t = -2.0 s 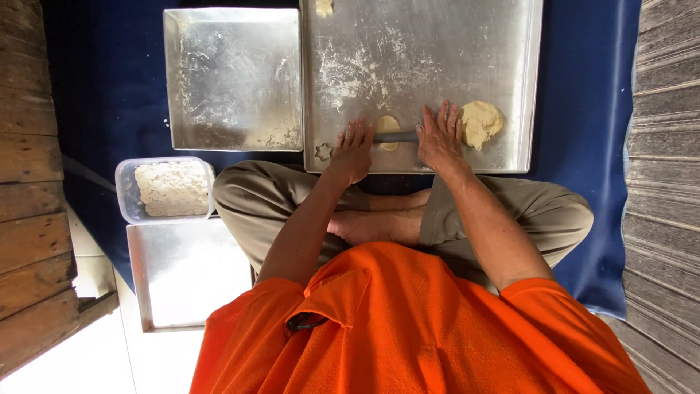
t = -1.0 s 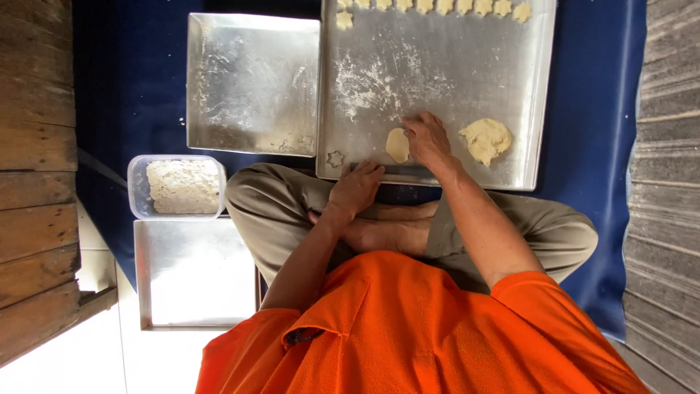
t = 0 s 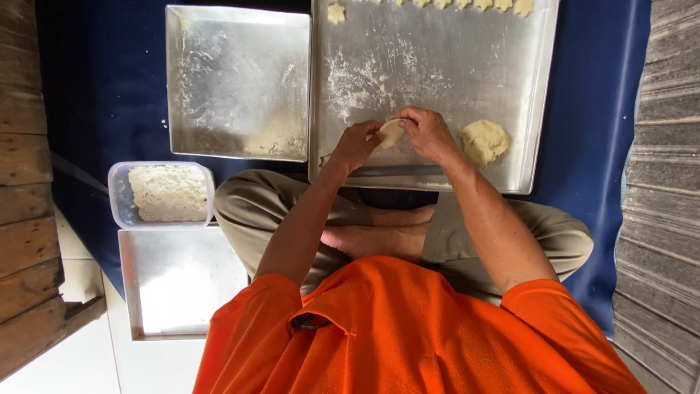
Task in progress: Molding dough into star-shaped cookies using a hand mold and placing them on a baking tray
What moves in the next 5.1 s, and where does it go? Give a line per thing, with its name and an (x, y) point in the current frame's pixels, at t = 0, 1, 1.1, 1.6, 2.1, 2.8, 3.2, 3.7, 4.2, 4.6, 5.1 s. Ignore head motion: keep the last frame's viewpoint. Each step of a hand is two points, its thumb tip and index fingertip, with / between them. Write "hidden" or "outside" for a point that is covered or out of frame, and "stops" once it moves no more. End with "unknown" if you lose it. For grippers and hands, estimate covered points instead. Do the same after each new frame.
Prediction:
dark gray rolling pin: (400, 171) (403, 146) (406, 132) (402, 92) (400, 76) (401, 113) (404, 157) (414, 168) (417, 172) stops
star-shaped metal cookie cutter: (326, 162) hidden hidden hidden hidden hidden hidden (332, 153) (349, 112) (370, 95) (370, 99)
small piece of dough: (390, 132) (370, 89) (373, 87) (376, 82) (375, 88) (375, 102) stops
left hand: (380, 136)/(384, 129) (352, 110)/(358, 96) (353, 111)/(358, 96) (367, 106)/(359, 78) (363, 71)/(352, 46) (365, 136)/(354, 105) (347, 160)/(352, 141) (338, 157)/(327, 148) (348, 113)/(345, 114) (361, 95)/(359, 95) (364, 94)/(362, 93)
right hand: (403, 121)/(397, 117) (404, 152)/(400, 139) (406, 138)/(400, 127) (394, 93)/(391, 77) (397, 59)/(402, 39) (399, 127)/(407, 97) (430, 164)/(419, 152) (428, 163)/(431, 152) (429, 164)/(431, 156) (430, 162)/(431, 154) (430, 158)/(431, 150)

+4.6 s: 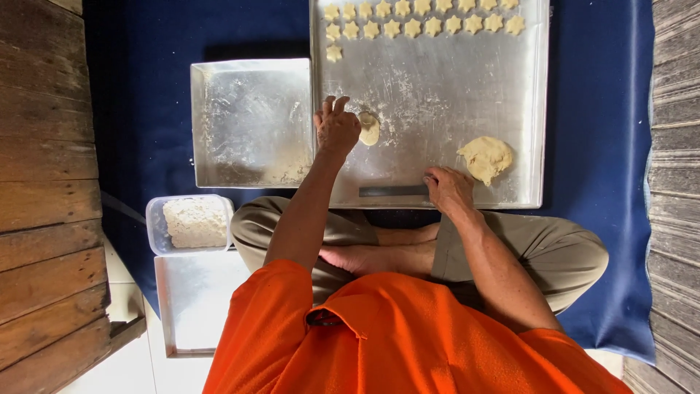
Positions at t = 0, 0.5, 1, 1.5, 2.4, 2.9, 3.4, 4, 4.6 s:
star-shaped metal cookie cutter: (366, 120) (368, 123) (366, 129) (367, 131) (370, 131) (369, 132) (369, 136) stops
left hand: (355, 121)/(353, 122) (358, 120)/(357, 119) (361, 144)/(357, 127) (363, 143)/(360, 129) (365, 134)/(363, 130) (362, 128)/(359, 115) (365, 134)/(348, 102) (365, 132)/(345, 98) (364, 136)/(353, 110)
right hand: (425, 180)/(426, 172) (425, 176)/(425, 168) (383, 141)/(380, 124) (374, 140)/(370, 121) (378, 134)/(372, 126) (376, 128)/(380, 111) (367, 130)/(395, 89) (369, 132)/(408, 83) (372, 130)/(399, 96)

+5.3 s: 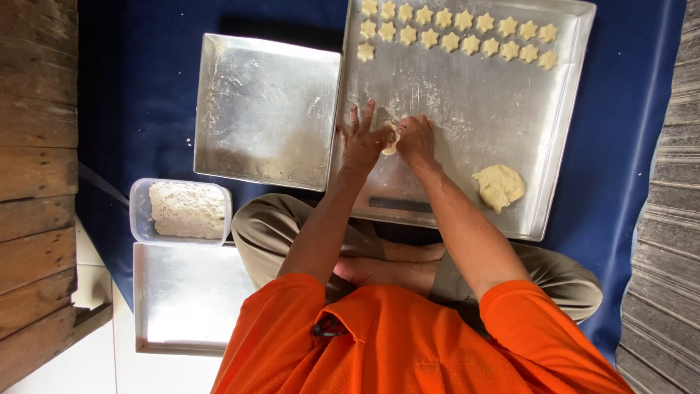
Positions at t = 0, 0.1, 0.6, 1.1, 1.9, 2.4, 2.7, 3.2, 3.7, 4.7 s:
star-shaped metal cookie cutter: (389, 138) (389, 139) (387, 142) (387, 139) (386, 141) (388, 149) (374, 172) (377, 187) (376, 179) (377, 167)
small piece of dough: (390, 141) (390, 142) (389, 146) (388, 146) (395, 186) stops
star-shaped dough cookie: hidden hidden hidden hidden (380, 143) (380, 143) (380, 143) (386, 142) (385, 148) (388, 47)
left hand: (387, 144)/(392, 130) (387, 144)/(390, 132) (385, 146)/(387, 129) (380, 142)/(382, 139) (360, 174)/(369, 164) (362, 167)/(365, 160) (369, 171)/(368, 161) (377, 179)/(375, 173) (372, 169)/(371, 166) (374, 156)/(372, 154)
right hand: (398, 130)/(401, 134) (399, 130)/(398, 131) (400, 135)/(389, 131) (393, 135)/(391, 131) (384, 155)/(391, 130) (382, 155)/(389, 134) (371, 179)/(375, 156) (391, 150)/(394, 134) (396, 148)/(398, 133) (391, 56)/(400, 39)

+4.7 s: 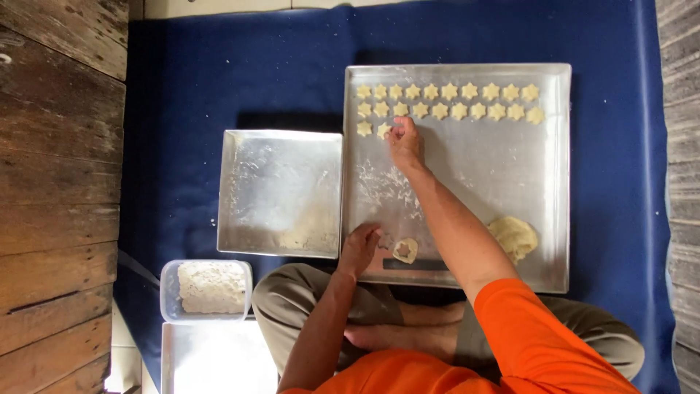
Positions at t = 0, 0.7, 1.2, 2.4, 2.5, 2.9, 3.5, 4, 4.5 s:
dark gray rolling pin: (433, 265) (433, 265) (433, 265) (433, 265) (439, 263) (446, 268) (456, 292) (462, 302) (460, 326)
star-shaped metal cookie cutter: (385, 240) (383, 228) (383, 228) hidden hidden hidden (374, 307) stops
small piece of dough: (405, 251) (405, 251) (405, 251) (405, 251) (405, 251) (405, 251) (412, 268) (418, 263) (430, 278)
star-shaped dough cookie: (384, 131) (381, 124) (384, 122) (390, 158) stops
left hand: (380, 230)/(379, 227) (388, 225)/(386, 219) (389, 224)/(387, 218) (393, 250)/(391, 239) (383, 252)/(384, 244) (379, 247)/(373, 250) (408, 268)/(412, 264) (407, 262)/(414, 254) (428, 281)/(426, 276)
right hand: (389, 137)/(395, 123) (382, 137)/(389, 124) (386, 135)/(390, 120) (410, 272)/(408, 253) (415, 278)/(414, 260) (438, 278)/(437, 268) (422, 277)/(417, 275) (498, 258)/(515, 252) (500, 249)/(509, 248)

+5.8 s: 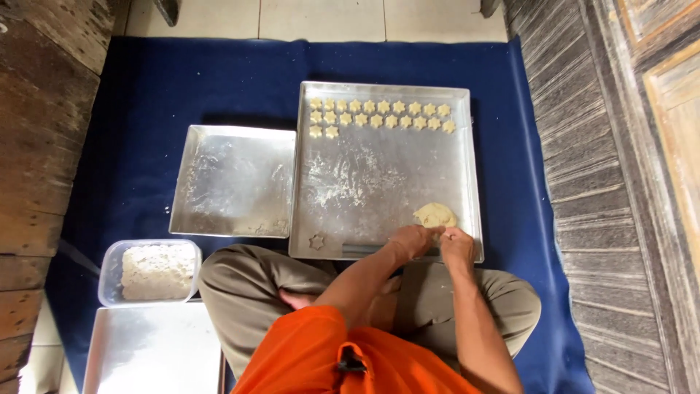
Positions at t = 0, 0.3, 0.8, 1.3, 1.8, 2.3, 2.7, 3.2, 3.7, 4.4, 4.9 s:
small piece of dough: hidden hidden (426, 235) (400, 229) (399, 206) (392, 204) (398, 218) (396, 214) (394, 216) (393, 226) (398, 226)
left hand: (425, 241)/(441, 227) (436, 234)/(438, 240) (422, 231)/(431, 219) (404, 232)/(406, 219) (396, 209)/(395, 200) (385, 210)/(384, 201) (395, 225)/(394, 212) (393, 218)/(390, 209) (386, 210)/(388, 206) (385, 216)/(388, 211) (387, 220)/(388, 211)
right hand: (444, 236)/(443, 234) (444, 239)/(442, 235) (436, 241)/(435, 230) (407, 232)/(404, 225) (401, 216)/(409, 202) (407, 209)/(406, 198) (408, 221)/(407, 209) (396, 223)/(402, 206) (406, 214)/(404, 212) (407, 214)/(406, 212) (393, 235)/(401, 217)

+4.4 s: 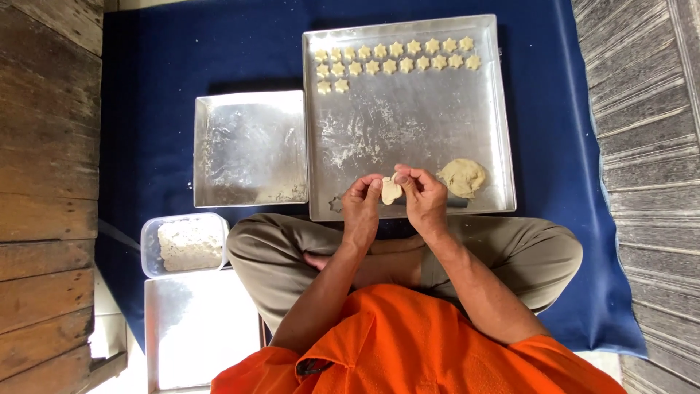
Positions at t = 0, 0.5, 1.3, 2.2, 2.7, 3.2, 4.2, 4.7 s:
small piece of dough: (390, 189) (396, 189) (385, 176) (386, 189) (392, 180) (395, 190) (387, 187) (387, 190)
right hand: (401, 174)/(400, 172) (389, 198)/(396, 179) (394, 179)/(399, 176) (388, 195)/(394, 173) (389, 188)/(392, 166) (396, 186)/(400, 177) (392, 182)/(392, 189) (389, 194)/(395, 202)

